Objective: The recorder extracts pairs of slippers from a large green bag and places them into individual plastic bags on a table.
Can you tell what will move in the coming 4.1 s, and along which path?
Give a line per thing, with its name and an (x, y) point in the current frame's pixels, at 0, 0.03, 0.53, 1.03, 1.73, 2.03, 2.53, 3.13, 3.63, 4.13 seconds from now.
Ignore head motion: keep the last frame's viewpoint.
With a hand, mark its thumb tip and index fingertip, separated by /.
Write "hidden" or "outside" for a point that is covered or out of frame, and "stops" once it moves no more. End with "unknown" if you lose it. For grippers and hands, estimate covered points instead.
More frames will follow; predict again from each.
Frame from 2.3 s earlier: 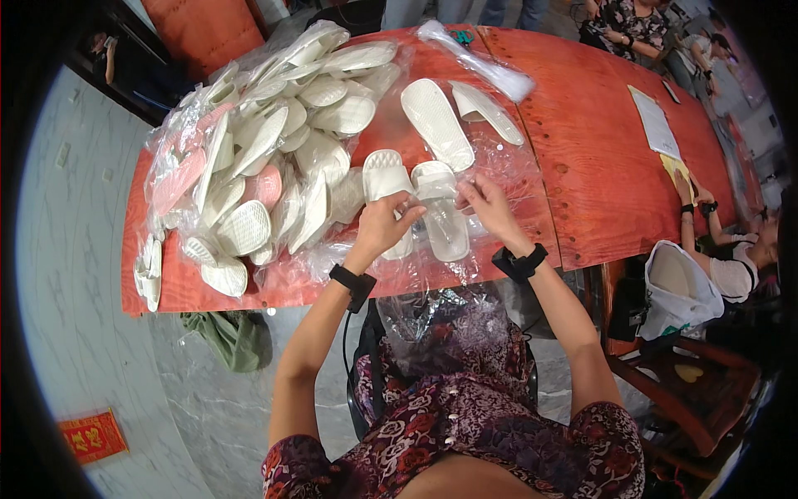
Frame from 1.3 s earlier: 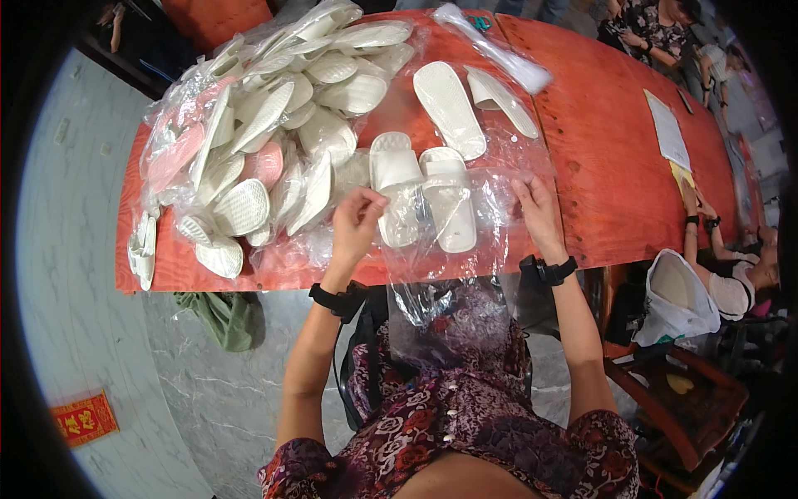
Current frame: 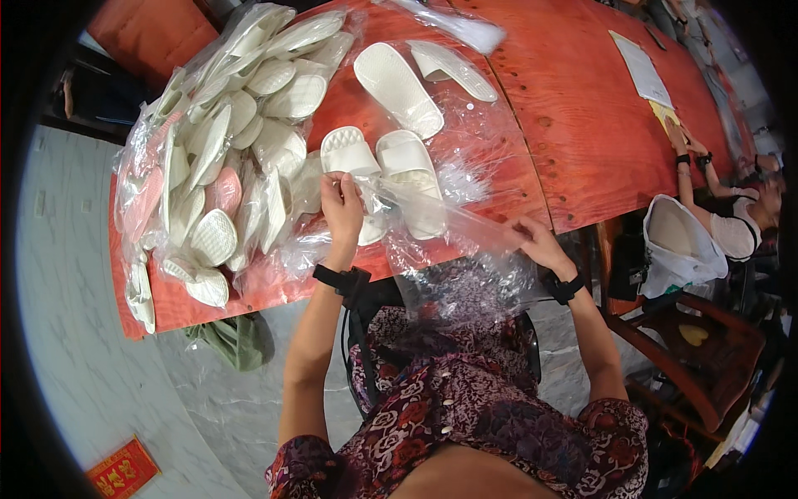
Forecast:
clear plastic bag: (456, 252) (456, 252) (455, 236) (503, 220) (537, 247) (529, 237) (518, 200) (542, 198) (525, 186) (529, 185)
left hand: (345, 175)/(345, 179) (347, 175)/(347, 180) (365, 164)/(357, 163) (443, 196)/(443, 198) (488, 224)/(479, 194) (454, 194)/(456, 187) (467, 195)/(465, 181) (489, 225)/(493, 194) (485, 222)/(487, 187) (355, 217)/(334, 195)
right hand: (507, 232)/(505, 228) (506, 232)/(504, 225) (508, 208)/(507, 196) (577, 181)/(569, 184) (574, 210)/(578, 209) (567, 199)/(571, 196) (544, 134)/(549, 143) (516, 194)/(527, 168) (482, 171)/(496, 141) (505, 182)/(505, 178)

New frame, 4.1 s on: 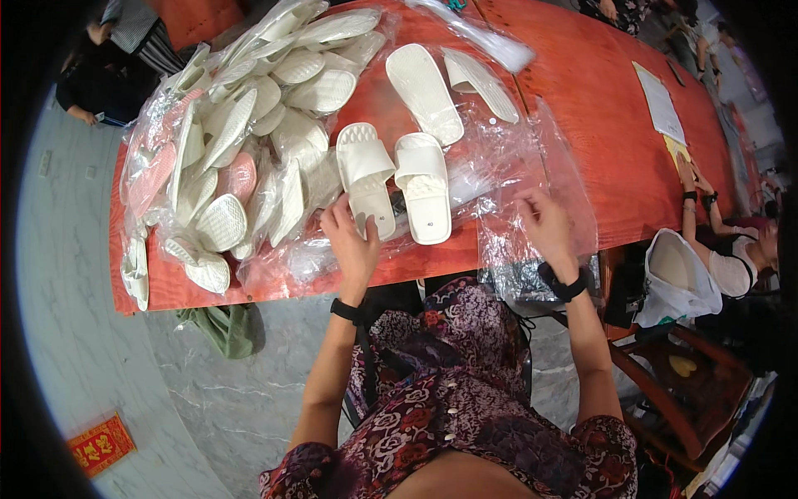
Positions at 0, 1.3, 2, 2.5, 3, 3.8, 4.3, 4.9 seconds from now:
white slipper: (367, 181) (407, 216) (521, 208) (636, 178) (704, 155) (704, 155) (704, 155) hidden
white slipper: (424, 187) (463, 202) (560, 180) (649, 176) (723, 146) (723, 146) (723, 146) hidden
white slipper: (424, 94) (424, 94) (424, 94) (424, 94) (424, 94) (426, 79) (439, 98) (438, 53)
white slipper: (480, 82) (480, 82) (480, 82) (480, 82) (480, 82) (480, 82) (436, 150) (404, 134)
clear plastic bag: (470, 115) (470, 115) (470, 115) (470, 115) (470, 115) (475, 96) (445, 111) (430, 93)
left hand: (369, 219)/(350, 195) (402, 262)/(396, 243) (526, 258)/(517, 225) (518, 271)/(520, 232) (531, 273)/(535, 243) (407, 165)/(410, 159) (387, 106)/(369, 93) (392, 76)/(391, 75)
right hand: (521, 202)/(521, 197) (488, 248)/(495, 239) (552, 222)/(558, 216) (651, 197)/(644, 197) (602, 145)/(597, 131) (455, 110)/(452, 104) (490, 71)/(492, 70) (501, 191)/(515, 160)

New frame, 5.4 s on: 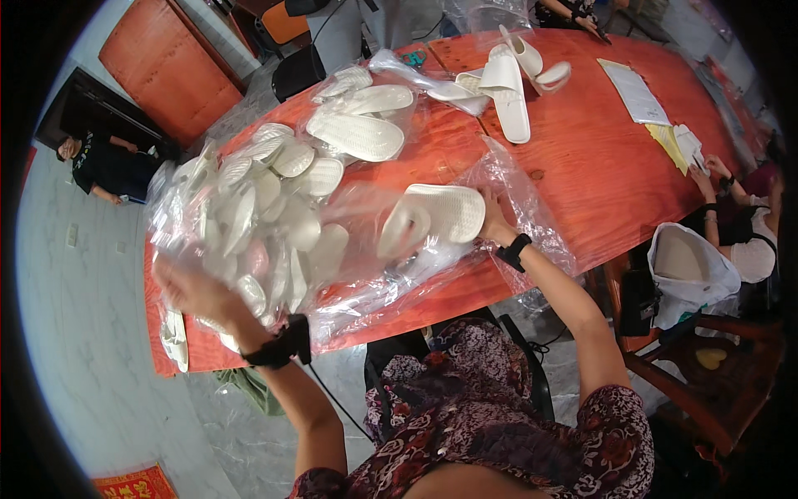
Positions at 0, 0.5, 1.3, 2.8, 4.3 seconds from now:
white slipper: (443, 212) (387, 261) (549, 150) hidden hidden
white slipper: (407, 228) (420, 246) (596, 132) hidden hidden
clear plastic bag: (330, 237) (371, 278) (571, 199) (461, 274) (458, 252)
left hand: (164, 257)/(169, 243) (314, 303)/(318, 294) (519, 225)/(522, 208) (398, 250)/(395, 245) (373, 256)/(363, 239)
right hand: (458, 221)/(465, 189) (404, 263)/(400, 231) (623, 136)/(611, 130) (440, 98)/(442, 92) (396, 316)/(384, 306)

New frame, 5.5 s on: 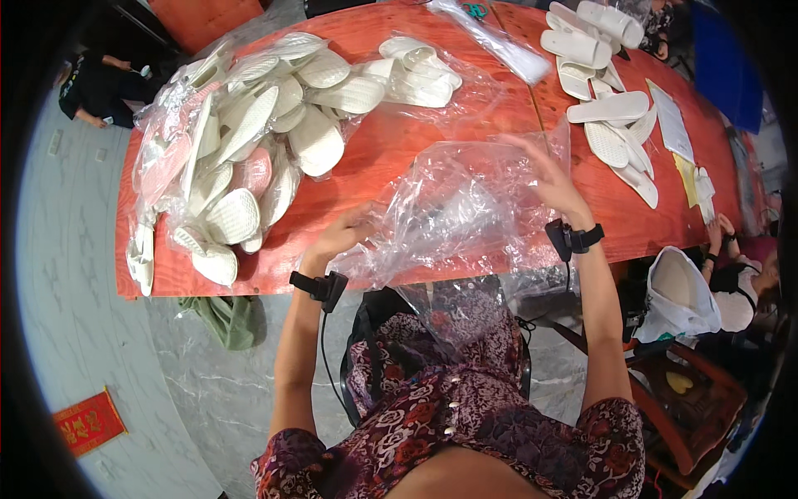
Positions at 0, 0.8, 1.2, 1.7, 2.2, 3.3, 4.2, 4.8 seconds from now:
clear plastic bag: (455, 231) (469, 247) (465, 251) (467, 257) (472, 247) (465, 247) (490, 229) (545, 227)
bagged bundle of white plastic ties: (405, 240) (405, 240) (405, 240) (405, 240) (405, 240) (405, 240) (405, 240) (387, 221)
left hand: (376, 229)/(386, 211) (395, 199)/(397, 194) (390, 190)/(396, 184) (444, 198)/(438, 180) (407, 213)/(397, 222) (376, 187)/(382, 197) (443, 194)/(437, 176) (422, 209)/(416, 184)
right hand: (516, 165)/(505, 148) (563, 241)/(547, 226) (523, 237)/(501, 206) (465, 186)/(467, 187) (479, 165)/(482, 169) (527, 154)/(523, 157) (550, 176)/(542, 178) (586, 181)/(585, 179)

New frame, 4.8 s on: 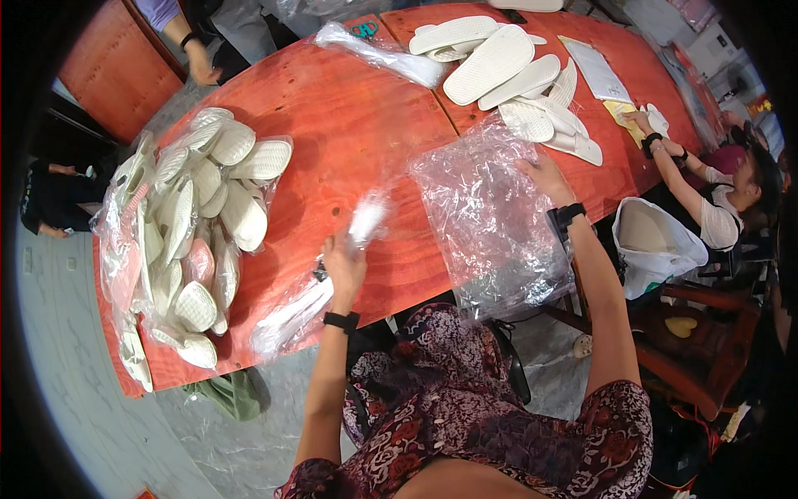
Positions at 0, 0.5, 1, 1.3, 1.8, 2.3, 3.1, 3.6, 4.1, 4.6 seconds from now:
clear plastic bag: (493, 222) (492, 209) (449, 240) (425, 227) (431, 239) (413, 237) (418, 232) stops
bagged bundle of white plastic ties: (322, 277) (308, 263) (328, 256) (352, 253) (342, 267) (331, 272) (296, 278) stops
white slipper: (259, 160) (259, 160) (259, 160) (259, 160) (259, 160) (259, 160) (259, 160) (318, 165) (310, 143) (343, 143)
white slipper: (244, 216) (244, 216) (244, 216) (244, 216) (244, 216) (244, 216) (239, 210) (282, 197) (273, 217) (311, 187)
clear plastic bag: hidden hidden hidden hidden hidden (258, 190) (256, 185) (299, 180) (280, 157) (348, 120)
left hand: (360, 248)/(346, 227) (333, 242)/(317, 229) (357, 235)/(344, 218) (376, 244)/(367, 220) (380, 247)/(372, 222) (391, 256)/(381, 225) (266, 230)/(250, 204) (255, 198)/(256, 173) (224, 192)/(173, 203) (273, 217)/(299, 202)
right hand: (516, 165)/(516, 163) (520, 149)/(529, 138) (469, 181)/(480, 184) (443, 176)/(456, 176) (478, 227)/(492, 215) (475, 227)/(473, 218) (341, 243)/(337, 232) (348, 161)/(348, 150) (290, 85)/(294, 88) (413, 28)/(411, 24)

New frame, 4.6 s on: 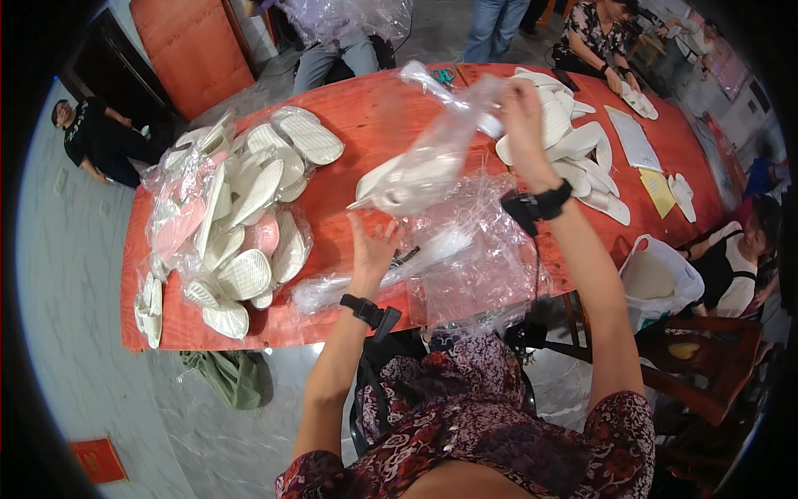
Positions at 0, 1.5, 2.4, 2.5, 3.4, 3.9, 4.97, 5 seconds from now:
white slipper: (399, 191) (427, 213) (419, 210) (417, 206) (432, 217) (434, 217) (443, 218) (443, 218)
clear plastic bag: (434, 147) (472, 262) (471, 316) (467, 318) (496, 275) (494, 269) stops
left hand: (348, 214)/(365, 211) (403, 208)/(416, 199) (428, 236)/(442, 210) (421, 224)/(438, 199) (429, 244)/(444, 215) (442, 256)/(443, 214) (461, 302)/(473, 279) (459, 302)/(470, 279)
right hand: (501, 87)/(499, 83) (516, 195)/(508, 189) (489, 288)/(489, 286) (488, 293)/(490, 291) (540, 297)/(548, 289) (585, 425)/(593, 442) (584, 331)/(599, 343) (582, 332)/(597, 344)

